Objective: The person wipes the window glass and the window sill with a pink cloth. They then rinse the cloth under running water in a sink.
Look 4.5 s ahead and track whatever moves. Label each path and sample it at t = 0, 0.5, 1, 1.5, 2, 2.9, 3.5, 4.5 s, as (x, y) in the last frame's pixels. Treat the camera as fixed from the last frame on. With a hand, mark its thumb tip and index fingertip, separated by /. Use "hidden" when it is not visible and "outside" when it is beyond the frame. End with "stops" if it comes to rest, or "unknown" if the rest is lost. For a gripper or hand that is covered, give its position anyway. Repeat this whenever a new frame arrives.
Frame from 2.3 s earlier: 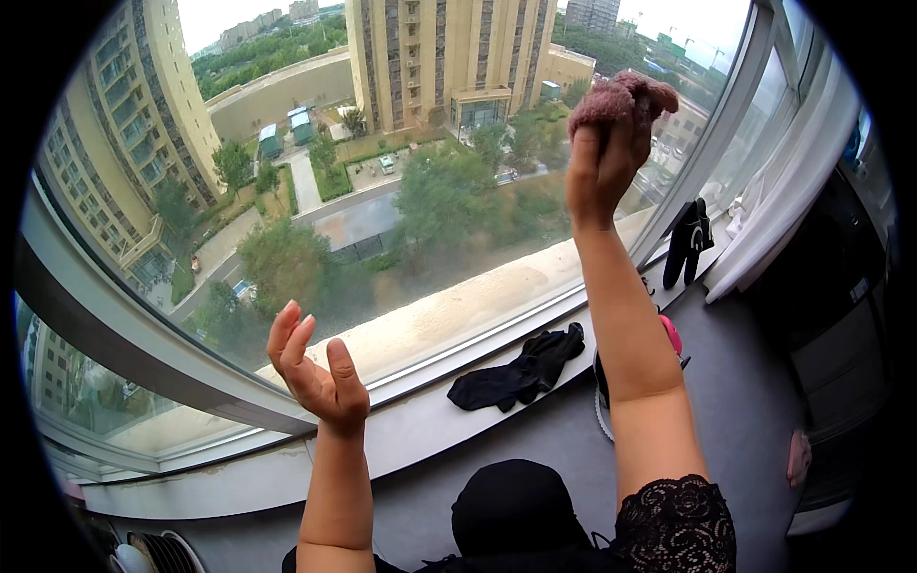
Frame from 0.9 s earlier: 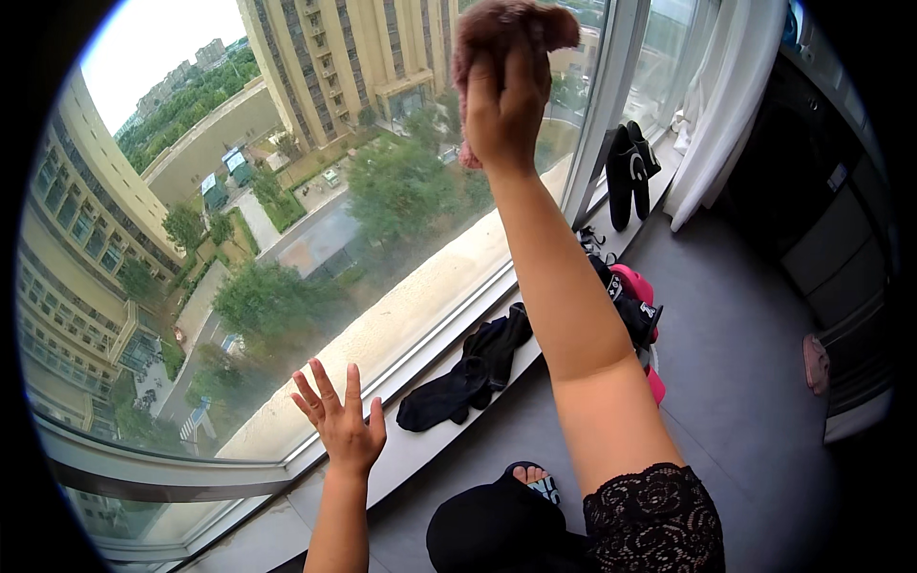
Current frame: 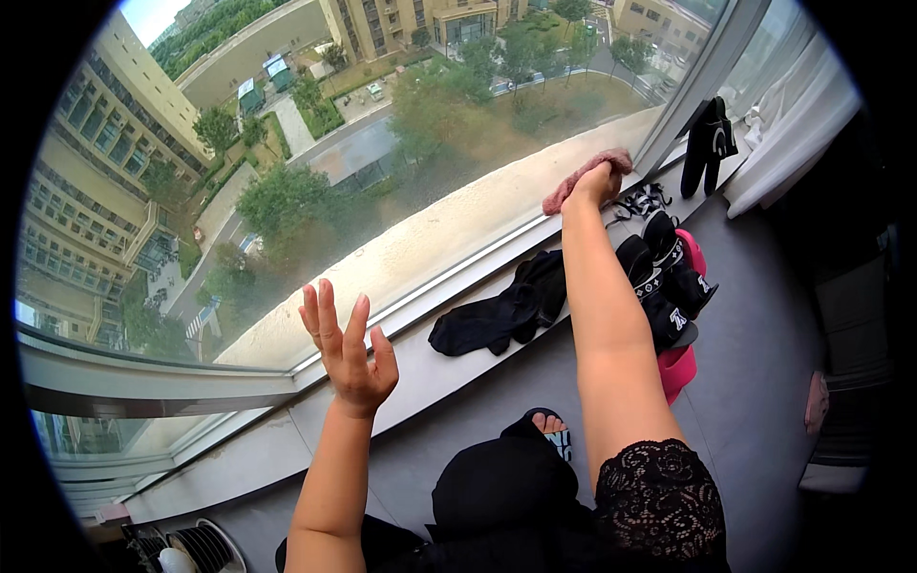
pink cloth: (587, 176) (528, 222) (549, 218) (394, 319) (352, 362) (334, 430) (381, 392) (516, 365)
left hand: (369, 329)/(363, 296) (352, 334)/(348, 308) (342, 346)/(335, 321) (317, 346)/(310, 323) (289, 422)/(299, 405) (277, 432)/(280, 423) (302, 429)/(304, 419) (335, 438)/(338, 428)
right hand: (609, 160)/(602, 157) (537, 208)/(548, 196) (572, 203)/(562, 199) (390, 312)/(393, 302) (365, 379)/(353, 365) (345, 453)/(323, 455) (403, 421)/(377, 417) (523, 347)/(515, 341)

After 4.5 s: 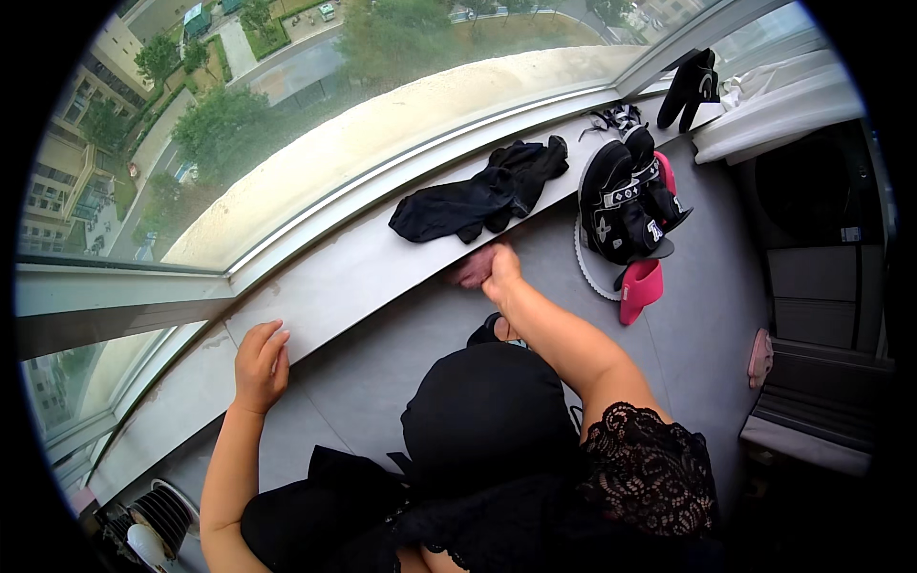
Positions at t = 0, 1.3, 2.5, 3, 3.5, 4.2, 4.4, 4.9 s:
pink cloth: (477, 266) (488, 343) (700, 168) (652, 145) (649, 146) (682, 104) (680, 107) (682, 118)
left hand: (280, 350)/(283, 336) (369, 309)/(384, 283) (531, 222)/(526, 203) (524, 225)/(522, 207) (599, 170)/(607, 164) (666, 169)/(666, 147) (656, 168)/(659, 145) (659, 170)/(660, 143)
right hand: (485, 246)/(477, 240) (491, 337)/(455, 311) (716, 150)/(697, 143) (660, 164)/(651, 140) (651, 166)/(647, 145) (680, 103)/(684, 92) (675, 107)/(677, 100) (678, 127)/(682, 120)

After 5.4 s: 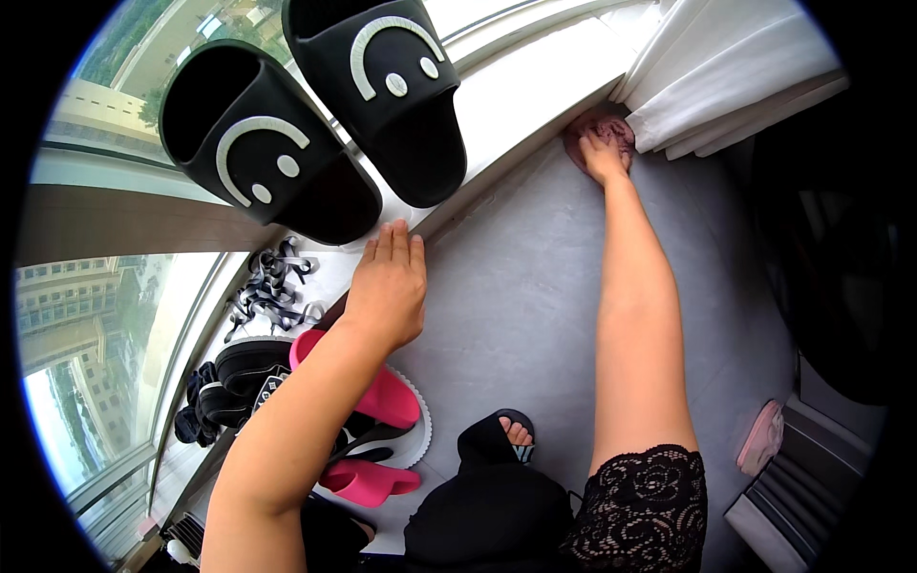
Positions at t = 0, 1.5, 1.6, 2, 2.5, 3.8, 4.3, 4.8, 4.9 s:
pink cloth: (598, 138) (586, 140) (578, 145) (483, 213) (489, 225) (409, 295) (408, 288) (465, 324) (458, 300)
left hand: (411, 298)/(411, 235) (414, 321)/(412, 247) (415, 320)/(413, 247) (412, 306)/(408, 232) (404, 292)/(408, 228) (385, 486)/(404, 460) (382, 489)/(400, 471) (343, 499)/(359, 480) (347, 498)/(363, 480)
right hand: (582, 131)/(592, 122) (560, 156)/(566, 144) (544, 169)/(551, 156) (452, 246)/(449, 234) (501, 212)/(524, 177) (407, 322)/(386, 310) (415, 309)/(399, 298) (478, 345)/(460, 337) (459, 313)/(439, 303)

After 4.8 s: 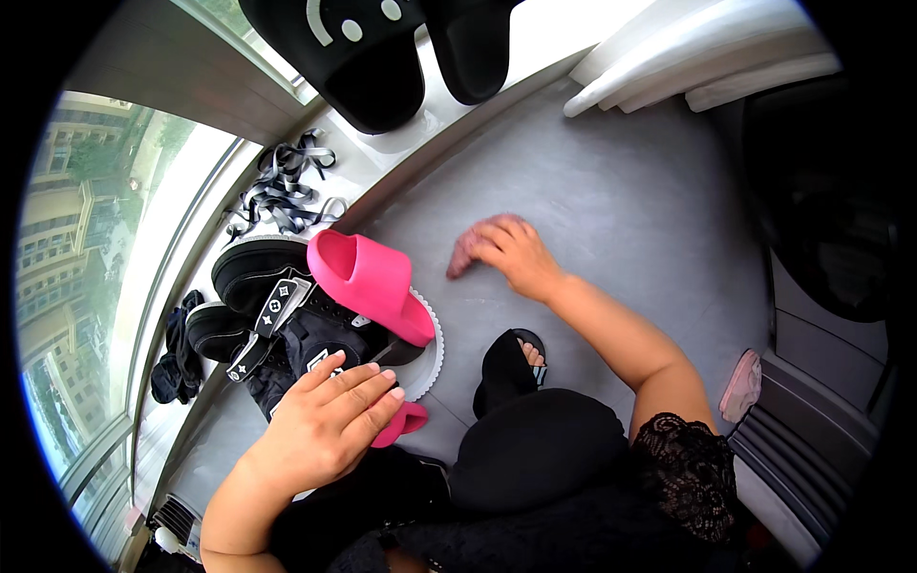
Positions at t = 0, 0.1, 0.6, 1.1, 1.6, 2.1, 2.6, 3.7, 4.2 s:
pink cloth: (480, 241) (474, 216) (510, 211) (490, 281) (456, 249) (484, 260) (547, 196) hidden hidden
left hand: (375, 425)/(398, 395) (382, 421)/(406, 392) (353, 405)/(371, 372) (345, 414)/(356, 379) (363, 414)/(380, 391) (371, 403)/(387, 375) (297, 364)/(328, 313) unknown
right hand: (493, 263)/(476, 254) (474, 231)/(454, 219) (516, 236)/(495, 223) (509, 289)/(500, 290) (443, 293)/(423, 291) (482, 295)/(466, 289) (595, 209)/(580, 156) unknown

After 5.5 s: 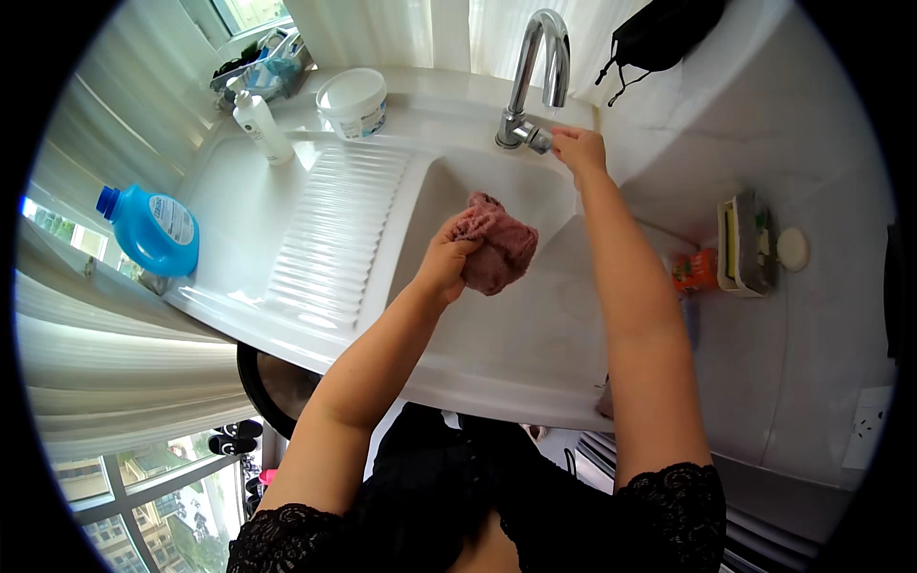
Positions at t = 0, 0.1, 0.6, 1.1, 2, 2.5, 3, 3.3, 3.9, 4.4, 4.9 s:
pink cloth: (494, 244) (503, 247) (495, 253) (500, 251) (511, 245) (504, 271) (491, 255) (489, 254) (516, 237) (486, 254) (475, 244)
left hand: (482, 247)/(490, 220) (491, 250)/(500, 224) (492, 252)/(488, 221) (494, 238)/(512, 237) (492, 217)/(513, 232) (505, 223)/(504, 231) (469, 228)/(485, 227) (476, 229)/(485, 216) (466, 235)/(481, 222) (461, 221)/(470, 213) (454, 193)/(462, 194)
right hand: (550, 138)/(551, 130) (555, 142)/(560, 134) (493, 236)/(510, 229) (500, 229)/(506, 224) (506, 225)/(514, 239) (509, 229)/(514, 243) (510, 233)/(522, 239) (492, 258)/(499, 248) (551, 215)/(540, 208) (529, 267)/(520, 253) (521, 254)/(519, 255)

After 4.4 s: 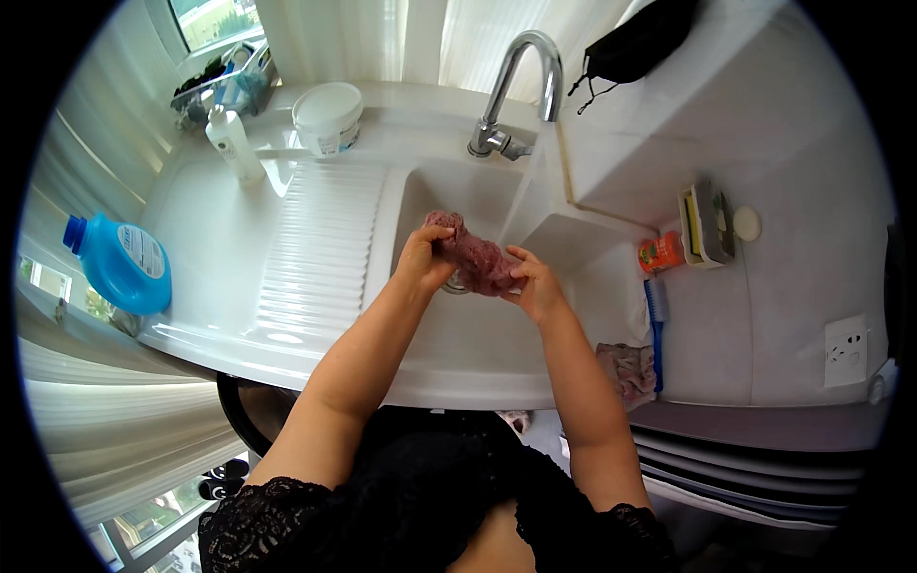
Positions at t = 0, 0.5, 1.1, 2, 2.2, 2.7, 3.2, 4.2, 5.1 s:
pink cloth: (473, 256) (465, 247) (447, 246) (459, 262) (495, 251) (495, 244) (488, 256) (491, 244) (493, 249)
left hand: (448, 227)/(454, 218) (442, 200)/(450, 200) (435, 197)/(444, 194) (490, 221)/(494, 216) (494, 243)/(502, 234) (470, 226)/(487, 229) (463, 226)/(486, 243) (485, 219)/(494, 231) (474, 258)/(477, 225)
right hand: (515, 265)/(503, 253) (503, 253)/(499, 254) (512, 254)/(509, 255) (491, 205)/(472, 219) (513, 215)/(497, 218) (503, 224)/(499, 221) (502, 223)/(499, 216) (495, 216)/(490, 228) (510, 229)/(500, 230)

